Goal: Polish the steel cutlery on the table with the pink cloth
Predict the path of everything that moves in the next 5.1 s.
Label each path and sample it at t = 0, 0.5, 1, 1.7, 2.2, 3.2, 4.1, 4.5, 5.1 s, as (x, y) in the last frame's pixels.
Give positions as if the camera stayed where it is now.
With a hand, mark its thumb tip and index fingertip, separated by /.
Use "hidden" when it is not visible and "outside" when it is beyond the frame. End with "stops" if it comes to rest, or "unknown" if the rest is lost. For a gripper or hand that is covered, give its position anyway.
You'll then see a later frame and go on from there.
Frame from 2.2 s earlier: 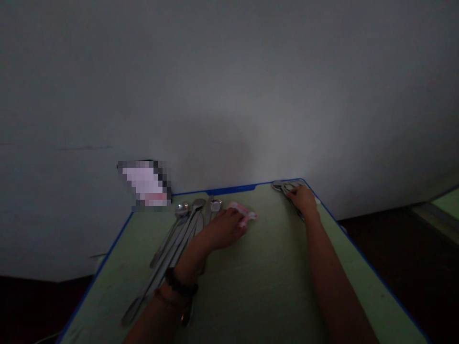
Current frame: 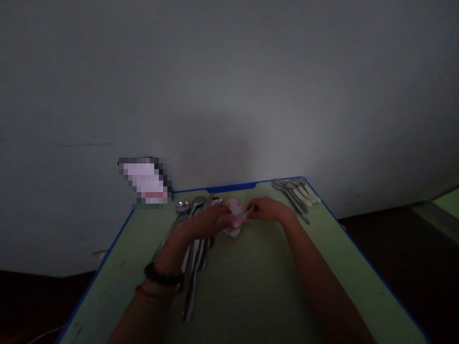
pink and white cloth: (235, 217) (228, 218) (232, 212) (233, 213) (232, 211) (243, 219) (248, 200) (244, 211) (243, 212)
steel spoon: (172, 227) hidden hidden (172, 231) (168, 218) (200, 203) stops
left hand: (234, 223)/(236, 219) (201, 216)/(201, 212) (191, 228)/(185, 227) (178, 226)/(172, 231) (182, 209)/(181, 214) (204, 202)/(204, 205) (207, 201)/(205, 204) (207, 203)/(204, 207) (206, 204)/(205, 208)
right hand: (249, 217)/(247, 211) (234, 223)/(231, 212) (241, 221)/(235, 214) (241, 222)/(235, 213) (241, 218)/(237, 212) (246, 202)/(251, 205) (257, 181)/(256, 184) (248, 204)/(242, 210) (254, 224)/(250, 214)

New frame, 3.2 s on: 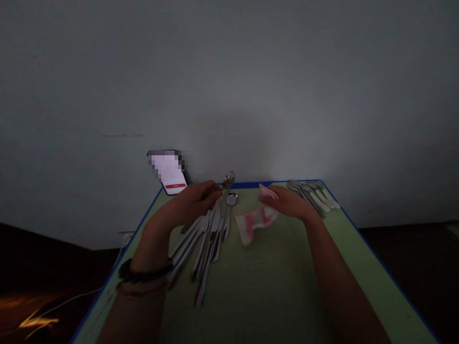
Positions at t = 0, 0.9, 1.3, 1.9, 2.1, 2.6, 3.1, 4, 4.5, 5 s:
pink and white cloth: (257, 216) (263, 197) (258, 209) (256, 210) (260, 204) (258, 205) (260, 204) (256, 202) (263, 185) (266, 181)
steel spoon: (219, 195) (221, 195) (222, 196) (221, 196) (221, 196) (221, 196) (222, 197) (225, 196) (230, 204) (232, 207)
left hand: (220, 195)/(219, 199) (223, 195)/(220, 198) (222, 197)/(220, 200) (221, 198)/(220, 201) (222, 198)/(220, 201) (222, 198)/(220, 201) (223, 199)/(221, 202) (224, 199)/(223, 202) (230, 207)/(223, 212) (235, 209)/(224, 217)
right hand: (261, 200)/(265, 204) (273, 179)/(272, 182) (262, 202)/(255, 207) (266, 223)/(263, 213) (262, 213)/(265, 205) (262, 209)/(257, 206) (260, 214)/(254, 214) (273, 220)/(253, 205) (268, 186)/(268, 187) (269, 180)/(272, 170)

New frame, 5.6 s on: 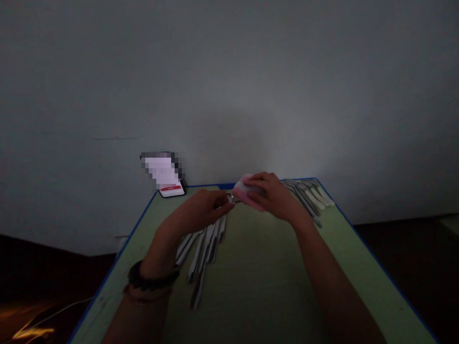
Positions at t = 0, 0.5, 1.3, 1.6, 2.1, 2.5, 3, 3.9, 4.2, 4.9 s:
pink and white cloth: (249, 191) (253, 198) (270, 169) (268, 179) (252, 171) (255, 177) (257, 169) (261, 172) (258, 172) (270, 205)
steel spoon: (231, 201) (233, 202) (236, 188) (235, 186) (230, 185) (226, 177) (235, 184) (248, 194) (243, 195) (236, 201)
left hand: (233, 205)/(225, 211) (232, 208)/(223, 212) (228, 198)/(229, 209) (229, 196)/(228, 207) (228, 193)/(226, 206) (223, 189)/(222, 200) (235, 198)/(233, 208) (252, 195)/(248, 219) (247, 198)/(243, 225) (222, 209)/(222, 216)
right hand: (249, 193)/(242, 184) (247, 202)/(250, 203) (280, 162)/(267, 163) (270, 163)/(254, 163) (268, 165)/(252, 166) (261, 176)/(255, 174) (270, 165)/(261, 162) (262, 168)/(260, 159) (258, 169)/(253, 161) (265, 207)/(260, 209)

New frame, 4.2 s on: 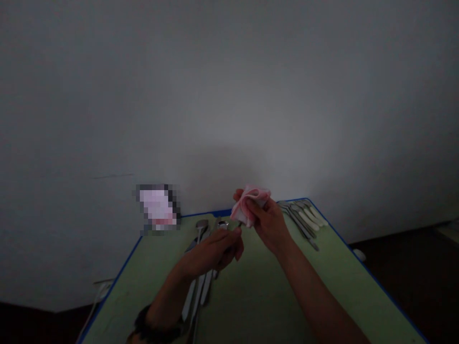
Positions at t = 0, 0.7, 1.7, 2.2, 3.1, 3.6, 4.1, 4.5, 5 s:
pink and white cloth: (249, 204) (263, 236) (255, 267) (264, 193) (259, 196) (262, 195) (249, 204) (260, 205) (256, 230)
steel spoon: (237, 226) (230, 234) (236, 262) (237, 215) (236, 220) (242, 220) (238, 218) (232, 222) (231, 239)
left hand: (241, 229)/(238, 258) (216, 244)/(217, 251) (232, 267)/(216, 284) (229, 221)/(229, 235) (232, 229)/(233, 242) (240, 232)/(239, 244) (239, 226)/(236, 240) (223, 237)/(218, 249) (222, 245)/(214, 256)
right hand: (249, 201)/(244, 193) (258, 238)/(253, 241) (262, 266)/(248, 274) (264, 191)/(260, 186) (258, 198)/(259, 192) (266, 190)/(262, 184) (252, 196)/(247, 193) (255, 204)/(252, 194) (260, 233)/(247, 231)

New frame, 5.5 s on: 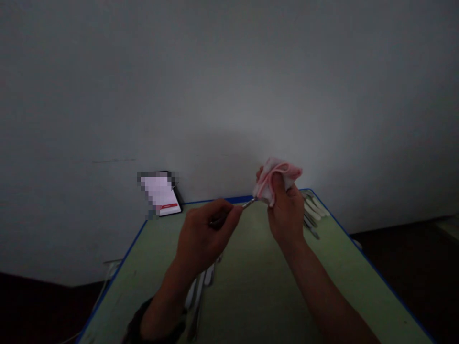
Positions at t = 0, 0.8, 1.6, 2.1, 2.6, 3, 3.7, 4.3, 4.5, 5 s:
pink and white cloth: (263, 203) (268, 186) (272, 183) (259, 190) (246, 218) (246, 223) (253, 225) (265, 231) (260, 226) (248, 224)
steel spoon: (247, 204) (250, 206) (256, 209) (256, 192) (240, 211) (244, 217) (250, 220) (242, 227) (242, 221) (248, 222)
left hand: (241, 210)/(235, 221) (246, 217)/(244, 221) (240, 235)/(240, 236) (236, 220)/(234, 225) (229, 215)/(218, 222) (232, 214)/(228, 225) (229, 213)/(226, 225) (220, 245)/(227, 204) (225, 227)/(225, 201) (235, 215)/(234, 201)

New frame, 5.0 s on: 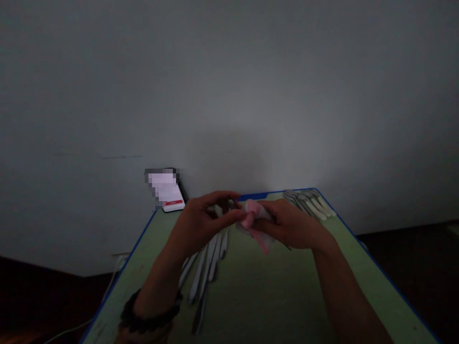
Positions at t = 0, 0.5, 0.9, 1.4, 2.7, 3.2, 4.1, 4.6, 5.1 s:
pink and white cloth: (254, 222) (266, 221) (259, 220) (265, 210) (263, 186) (254, 188) (262, 186) (277, 179) (270, 201)
steel spoon: (254, 220) (236, 205) (237, 208) (234, 191) (237, 201) (236, 203) (252, 207) (252, 201) (242, 201)
left hand: (241, 212)/(239, 199) (211, 190)/(210, 181) (221, 193)/(217, 183) (227, 191)/(231, 183) (238, 207)/(237, 221) (240, 209)/(238, 222) (250, 221)/(256, 232) (238, 217)/(241, 228) (228, 209)/(219, 223)
right hand: (250, 226)/(248, 229) (262, 226)/(259, 227) (256, 225)/(252, 227) (260, 214)/(256, 218) (267, 183)/(262, 179) (257, 189)/(256, 193) (266, 177)/(253, 176) (278, 173)/(269, 171) (267, 200)/(261, 201)

